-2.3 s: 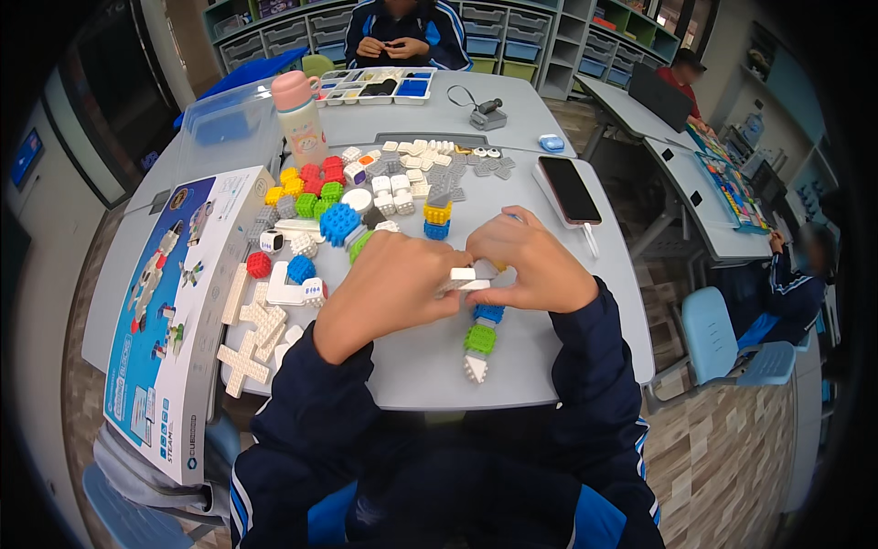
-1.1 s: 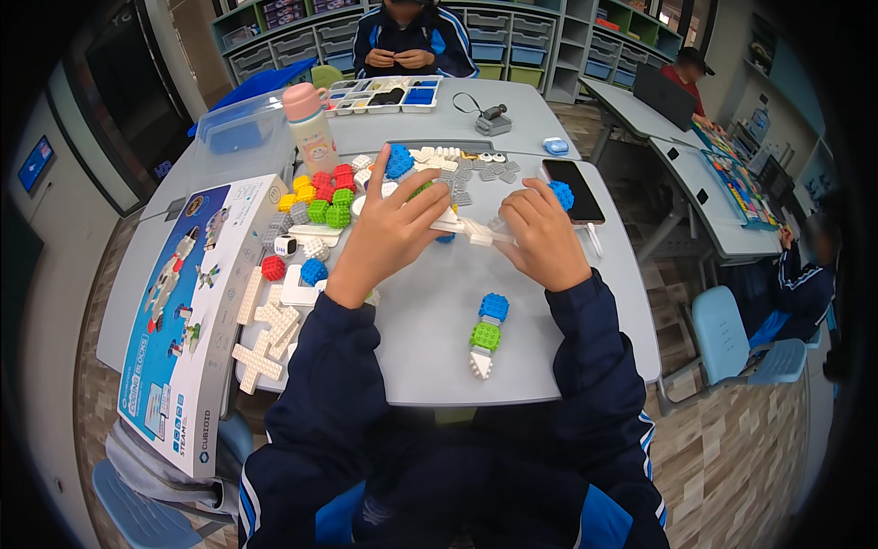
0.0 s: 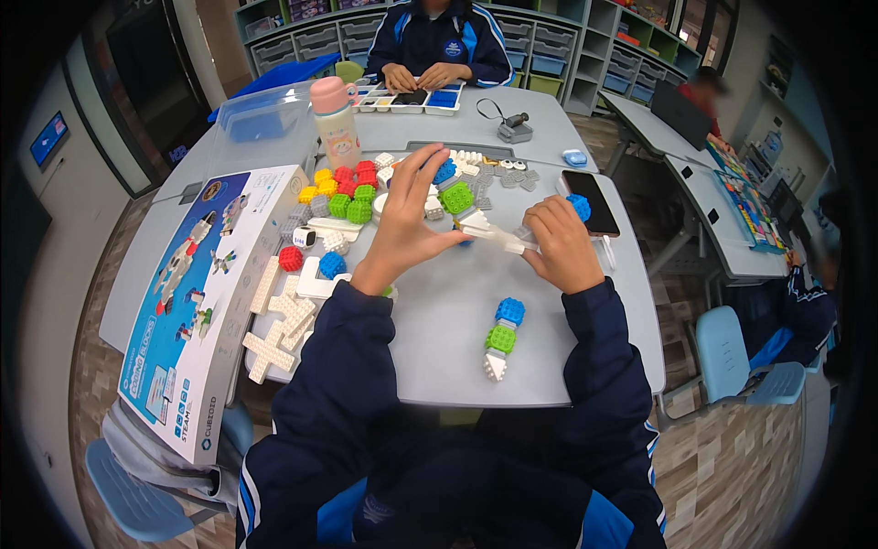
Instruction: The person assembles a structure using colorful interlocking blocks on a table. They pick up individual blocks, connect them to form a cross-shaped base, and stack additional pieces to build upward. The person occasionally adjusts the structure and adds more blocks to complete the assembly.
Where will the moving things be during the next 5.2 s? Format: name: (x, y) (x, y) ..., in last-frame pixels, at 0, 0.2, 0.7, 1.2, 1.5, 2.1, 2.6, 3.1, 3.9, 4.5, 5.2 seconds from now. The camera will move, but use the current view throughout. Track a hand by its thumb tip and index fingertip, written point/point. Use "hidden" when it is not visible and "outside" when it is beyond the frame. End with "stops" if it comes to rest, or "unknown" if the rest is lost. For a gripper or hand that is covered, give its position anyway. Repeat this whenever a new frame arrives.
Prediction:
green and blue block stack: (501, 338) (501, 338) (501, 338) (501, 338) (501, 338) (501, 338) (501, 338) (501, 338) (512, 334) (543, 313) (550, 315)
yellow, blue and gray block stack: (575, 210) (576, 211) (574, 210) (580, 211) (581, 211) (571, 243) (559, 274) (542, 231) (546, 242) stops
left hand: (468, 233)/(449, 149) (469, 234)/(450, 153) (470, 232)/(453, 148) (458, 212)/(438, 147) (459, 214)/(443, 154) (469, 223)/(451, 149) (501, 259)/(498, 229) (496, 232)/(489, 234) (505, 248)/(492, 240) (508, 256)/(480, 217) (519, 284)/(520, 267)
right hand: (524, 249)/(529, 223) (526, 250)/(530, 224) (528, 247)/(531, 223) (527, 248)/(531, 222) (531, 248)/(533, 223) (517, 258)/(531, 237) (526, 260)/(528, 265) (554, 238)/(559, 244) (502, 310)/(527, 313) (563, 299)/(573, 287) (529, 314)/(549, 296)

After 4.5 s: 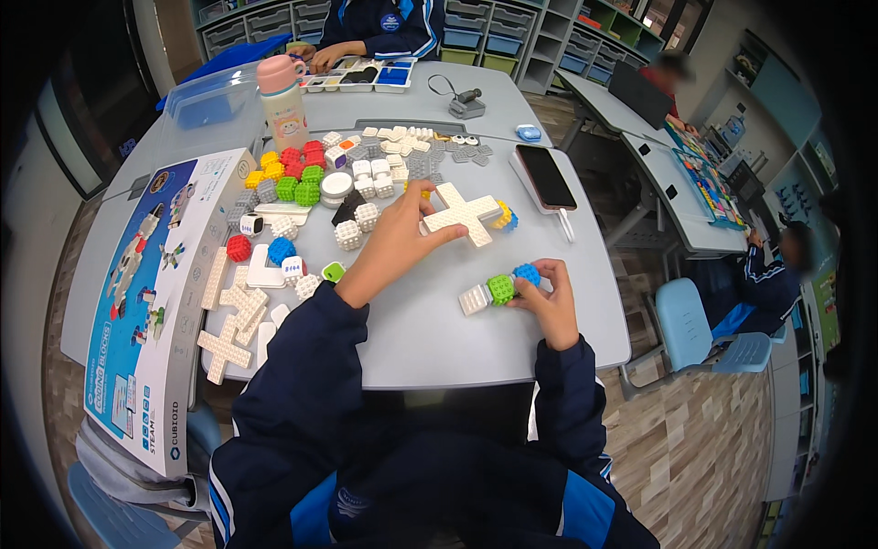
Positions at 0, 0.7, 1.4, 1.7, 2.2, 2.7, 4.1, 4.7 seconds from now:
green and blue block stack: (501, 288) (508, 291) (498, 269) (494, 266) (483, 273) (489, 282) (475, 284) (467, 289)
yellow, blue and gray block stack: (502, 215) (503, 215) (503, 214) (503, 213) (505, 212) (503, 210) (496, 225) (499, 234)
left hand: (462, 232)/(432, 193) (475, 260)/(475, 242) (477, 259)/(492, 256) (469, 247)/(489, 252) (469, 245)/(490, 250) (479, 261)/(495, 256) (461, 243)/(482, 257) (457, 248)/(474, 258)
right hand: (521, 274)/(530, 261) (486, 290)/(506, 271) (475, 261)/(503, 248) (472, 259)/(499, 243) (488, 236)/(492, 228) (484, 234)/(486, 228) (479, 237)/(459, 244) (474, 241)/(452, 248)

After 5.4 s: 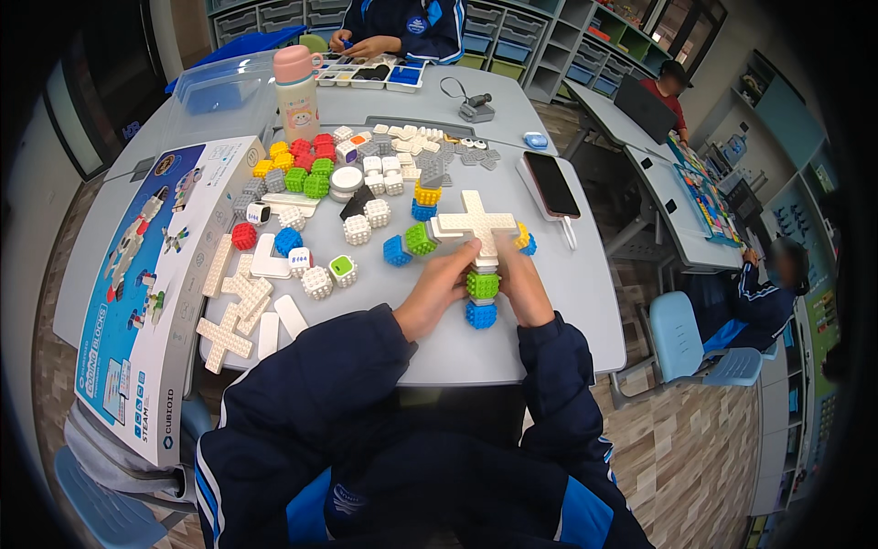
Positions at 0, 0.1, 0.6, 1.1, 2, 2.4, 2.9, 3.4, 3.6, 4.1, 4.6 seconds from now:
green and blue block stack: (481, 285) (481, 285) (481, 289) (476, 288) (478, 278) (480, 271) (482, 274) (479, 287) (478, 289) (475, 274) (484, 263)
yellow, blue and gray block stack: (523, 237) (524, 237) (542, 271) stops
left hand: (471, 240)/(494, 250) (476, 245)/(494, 256) (477, 303)/(479, 238) (466, 302)/(479, 237) (469, 296)/(475, 225) (473, 314)/(466, 230) (474, 331)/(469, 249) (466, 330)/(472, 266) (466, 329)/(472, 268) (466, 318)/(465, 253) (444, 239)/(470, 237)
right hand: (504, 234)/(476, 238) (496, 250)/(491, 239) (493, 308)/(493, 240) (479, 307)/(483, 241) (489, 310)/(495, 230) (476, 322)/(488, 246) (485, 322)/(489, 254) (488, 326)/(483, 273) (488, 327)/(483, 275) (486, 319)/(482, 256) (490, 318)/(491, 243)

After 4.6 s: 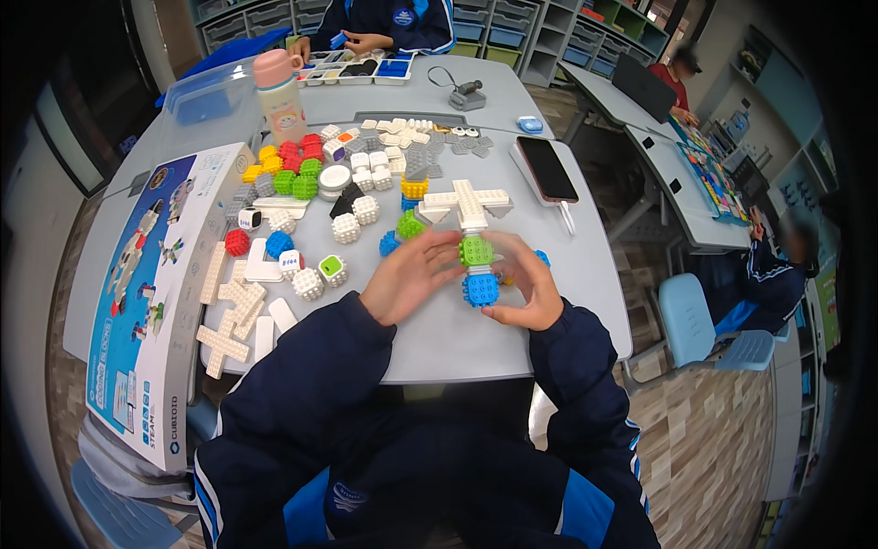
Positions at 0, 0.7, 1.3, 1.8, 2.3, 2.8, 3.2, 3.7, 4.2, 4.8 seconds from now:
white cross-shaped block structure: (466, 200) (447, 199) (457, 202) (437, 200) (463, 221) (434, 224) (397, 247) (406, 252) (411, 262) (427, 275)
green and blue block stack: (476, 255) (483, 261) (488, 269) (472, 265) (463, 292) (440, 304) (413, 314) (401, 311) (411, 317) (422, 338)
yellow, blue and gray block stack: (532, 264) (532, 264) (532, 264) (525, 265) (520, 267) (506, 239) (470, 269) (459, 267) (459, 277) (475, 290)
left hand: (431, 233)/(462, 229) (461, 204)/(494, 211) (467, 206)/(501, 211) (450, 204)/(481, 198) (474, 222)/(492, 255) (431, 213)/(476, 254) (406, 249)/(410, 290) (417, 277)/(423, 225) (418, 285)/(423, 241) (428, 299)/(447, 257)
right hand: (485, 311)/(482, 234) (523, 234)/(477, 211) (501, 245)/(489, 231) (497, 248)/(481, 230) (519, 285)/(522, 250) (484, 263)/(485, 206) (468, 289)/(463, 245) (457, 288)/(454, 237) (464, 296)/(463, 246) (474, 303)/(472, 256)

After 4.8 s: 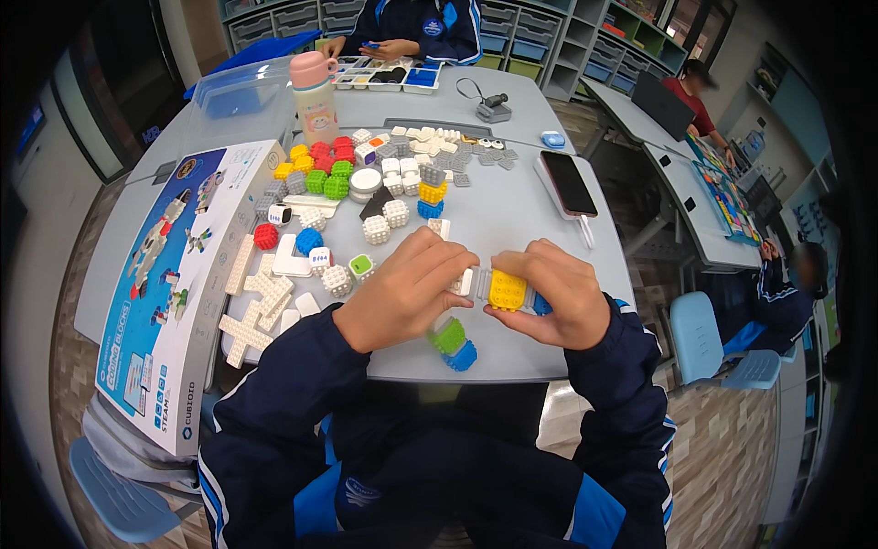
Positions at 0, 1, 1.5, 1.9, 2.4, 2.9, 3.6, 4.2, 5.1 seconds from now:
white cross-shaped block structure: (457, 277) (486, 251) (479, 248) (485, 245) (491, 250) (491, 250) (488, 254) (487, 255) (454, 248)
green and blue block stack: (449, 336) (476, 315) (467, 312) (474, 308) (482, 313) (479, 314) (473, 316) (468, 318) (417, 299)
yellow, blue and gray block stack: (508, 290) (534, 269) (533, 269) (530, 271) (528, 283) (537, 278) (536, 277) (537, 281) (501, 291)
yellow, blue and gray block stack: (432, 192) (432, 192) (432, 192) (432, 192) (432, 192) (502, 191) (518, 203) (512, 193) (502, 239)
left hand: (456, 300)/(477, 260) (467, 269)/(460, 221) (448, 258)/(440, 228) (452, 257)/(441, 233) (458, 263)/(448, 237) (456, 250)/(448, 230) (494, 243)/(477, 252) (494, 242)/(482, 251) (491, 213)/(455, 230)
right hand: (500, 306)/(501, 261) (518, 285)/(529, 252) (514, 281)/(515, 249) (554, 238)/(528, 244) (441, 196)/(437, 168) (506, 179)/(502, 169) (508, 212)/(504, 187) (502, 226)/(496, 202) (480, 241)/(489, 216)

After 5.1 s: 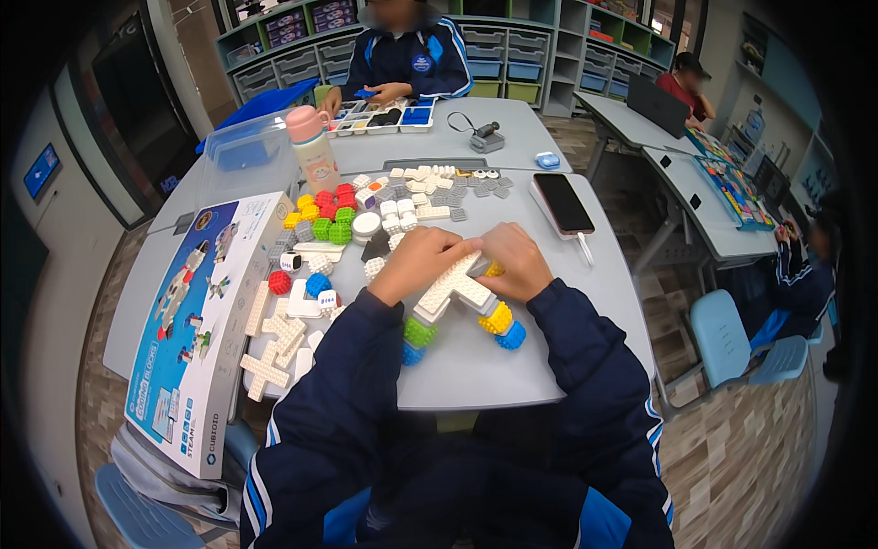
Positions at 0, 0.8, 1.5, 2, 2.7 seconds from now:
white cross-shaped block structure: (451, 281) (463, 271) (471, 255) (484, 242) (458, 270)
yellow, blue and gray block stack: (497, 318) (470, 313) (470, 295) (460, 299) (454, 313)
yellow, blue and gray block stack: (494, 268) (516, 251) (515, 250) (515, 247) (512, 273)
left hand: (482, 244)/(452, 264) (482, 253)/(476, 237) (483, 239)/(489, 220) (483, 249)/(491, 230) (473, 271)/(476, 252)
right hand: (477, 272)/(482, 247) (485, 270)/(503, 235) (485, 261)/(505, 230) (480, 258)/(504, 224) (490, 267)/(488, 237)

